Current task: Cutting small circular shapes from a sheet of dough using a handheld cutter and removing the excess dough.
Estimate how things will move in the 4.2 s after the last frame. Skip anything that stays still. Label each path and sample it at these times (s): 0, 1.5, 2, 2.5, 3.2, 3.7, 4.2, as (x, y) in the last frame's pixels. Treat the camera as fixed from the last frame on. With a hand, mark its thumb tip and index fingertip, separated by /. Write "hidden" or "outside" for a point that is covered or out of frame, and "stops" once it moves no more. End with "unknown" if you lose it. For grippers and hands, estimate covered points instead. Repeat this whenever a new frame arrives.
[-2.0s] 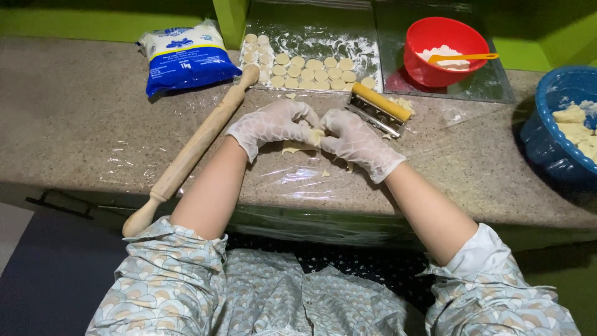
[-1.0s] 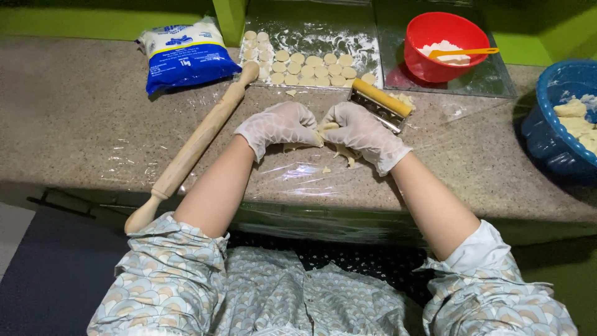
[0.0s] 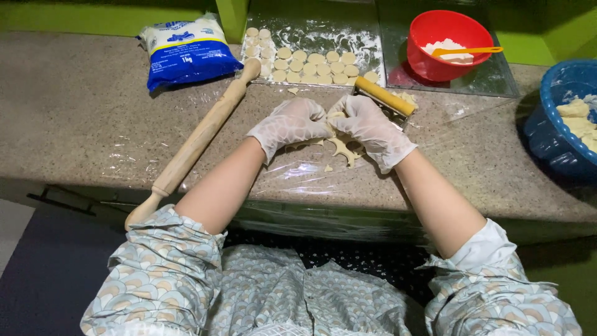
small round dough piece: (336, 117) (339, 98) (340, 95) (335, 99) stops
left hand: (326, 134)/(324, 132) (334, 104)/(339, 93) (336, 101)/(337, 90) (324, 96)/(326, 98) (338, 97)/(335, 93) (335, 96)/(330, 93) (332, 101)/(333, 95)
right hand: (329, 128)/(329, 120) (334, 100)/(343, 92) (335, 99)/(343, 96) (326, 108)/(334, 95) (336, 95)/(336, 92) (344, 92)/(344, 92) (343, 96)/(345, 96)

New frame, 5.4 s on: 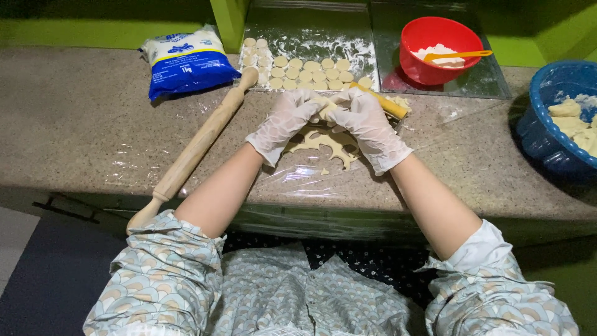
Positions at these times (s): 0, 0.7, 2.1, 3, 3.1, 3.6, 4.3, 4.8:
metal dough cutter with yellow handle: (386, 105) (386, 105) (378, 95) (353, 115) (360, 111) (351, 127) stops
small round dough piece: (327, 108) (412, 54) (361, 71) stops
left hand: (318, 100)/(321, 101) (326, 115)/(316, 128) (307, 121)/(304, 123) (311, 125)/(311, 124) (314, 121)/(313, 119) (334, 129)/(340, 114) (342, 124)/(343, 119) (340, 122)/(338, 121)
right hand: (325, 109)/(327, 100) (416, 67)/(416, 53) (407, 101)/(407, 88) (376, 125)/(374, 111) (379, 123)/(375, 105) (369, 130)/(364, 114) (366, 125)/(363, 122) (371, 130)/(368, 124)

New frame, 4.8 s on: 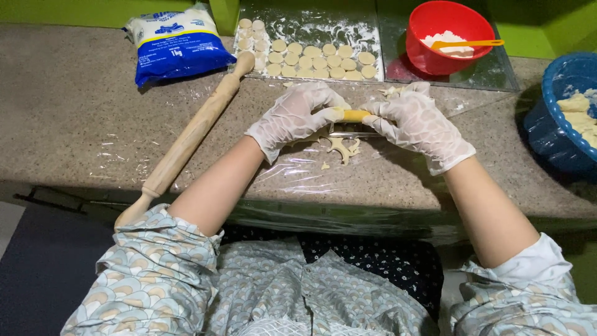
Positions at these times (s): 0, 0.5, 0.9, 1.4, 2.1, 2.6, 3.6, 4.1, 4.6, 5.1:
metal dough cutter with yellow handle: (355, 122) (355, 122) (355, 121) (353, 122) (361, 118) (369, 102) (389, 100) stops
dough sheet with cut-out holes: (338, 146) (338, 146) (338, 146) (338, 146) (338, 146) (338, 138) (329, 133) (338, 136) stops
left hand: (343, 114)/(341, 113) (342, 114)/(341, 113) (342, 113)/(343, 112) (322, 121)/(330, 120) (325, 127)/(330, 120) (328, 131)/(335, 123) (335, 130)/(335, 114) (331, 124)/(339, 107) (326, 127)/(334, 106) (328, 133)/(336, 111)
right hand: (374, 122)/(371, 116) (375, 123)/(369, 116) (371, 125)/(362, 119) (366, 113)/(366, 124) (377, 108)/(374, 112) (382, 96)/(379, 88) (337, 136)/(336, 132) (342, 124)/(339, 121) (335, 124)/(333, 117) (336, 124)/(335, 117)

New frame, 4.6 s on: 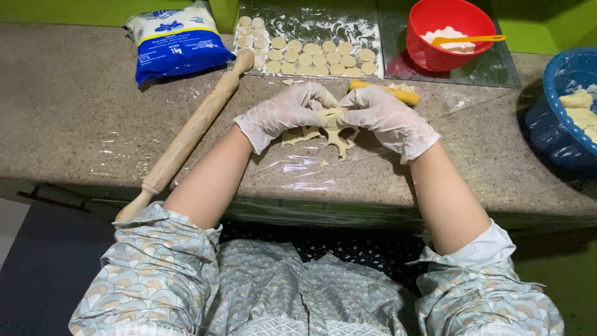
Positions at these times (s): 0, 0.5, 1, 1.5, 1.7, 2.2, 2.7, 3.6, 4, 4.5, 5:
dough sheet with cut-out holes: (333, 131) (334, 131) (333, 133) (324, 130) (322, 129) (322, 129) (321, 130) (324, 130) (329, 134) (332, 139) (330, 141)
left hand: (325, 123)/(333, 103) (327, 129)/(335, 107) (322, 120)/(327, 123) (323, 114)/(324, 110) (324, 115)/(325, 111) (321, 112)/(324, 109) (325, 122)/(325, 111) (318, 120)/(329, 105) (322, 122)/(330, 108) (336, 136)/(333, 121) (339, 132)/(338, 123)
right hand: (334, 120)/(332, 113) (336, 120)/(334, 114) (337, 119)/(332, 112) (330, 127)/(324, 110) (330, 130)/(326, 115) (329, 126)/(323, 115) (326, 132)/(325, 122) (337, 134)/(335, 129) (331, 119)/(326, 123) (340, 134)/(344, 125) (339, 135)/(336, 128)

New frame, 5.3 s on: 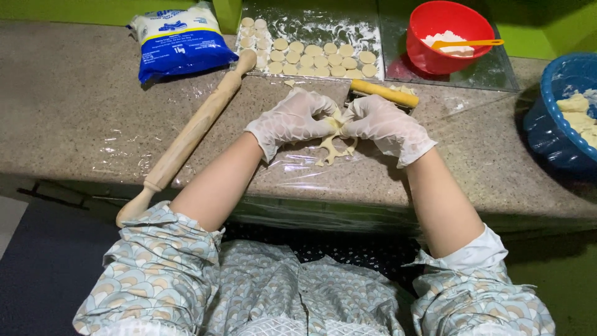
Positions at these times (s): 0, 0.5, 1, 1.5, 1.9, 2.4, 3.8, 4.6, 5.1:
left hand: (337, 130)/(337, 125) (337, 132)/(333, 127) (328, 129)/(326, 125) (336, 133)/(332, 129) (332, 127)/(333, 125) (335, 126)/(336, 123) (322, 115)/(330, 110) (337, 136)/(332, 133) (338, 126)/(333, 123)
right hand: (341, 139)/(342, 131) (335, 139)/(336, 133) (344, 134)/(343, 129) (335, 140)/(338, 133) (333, 141)/(339, 139) (332, 135)/(337, 129) (330, 138)/(328, 127) (344, 111)/(338, 101) (336, 113)/(334, 101)

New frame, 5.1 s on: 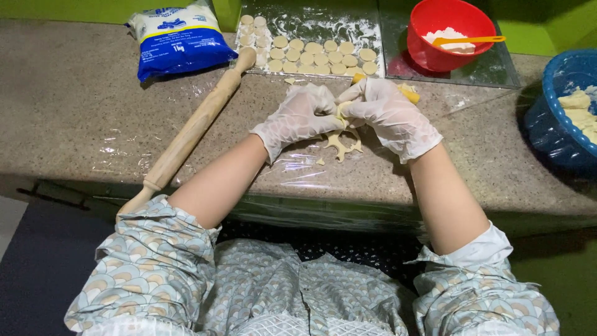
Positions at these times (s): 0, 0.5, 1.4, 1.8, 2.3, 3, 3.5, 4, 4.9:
small round dough piece: (343, 110) (352, 96) (343, 87) (341, 83) (339, 85) stops
left hand: (338, 125)/(333, 122) (334, 129)/(329, 123) (332, 96)/(332, 99) (332, 88)/(330, 75) (337, 86)/(337, 70) (333, 83)/(331, 90) (337, 85)/(332, 87) (338, 90)/(334, 92) (337, 100)/(335, 83)
right hand: (336, 111)/(334, 100) (346, 95)/(346, 86) (338, 92)/(345, 74) (336, 87)/(345, 75) (339, 88)/(350, 77) (339, 91)/(343, 81) (337, 90)/(340, 79) (341, 91)/(343, 81) (336, 91)/(338, 77)

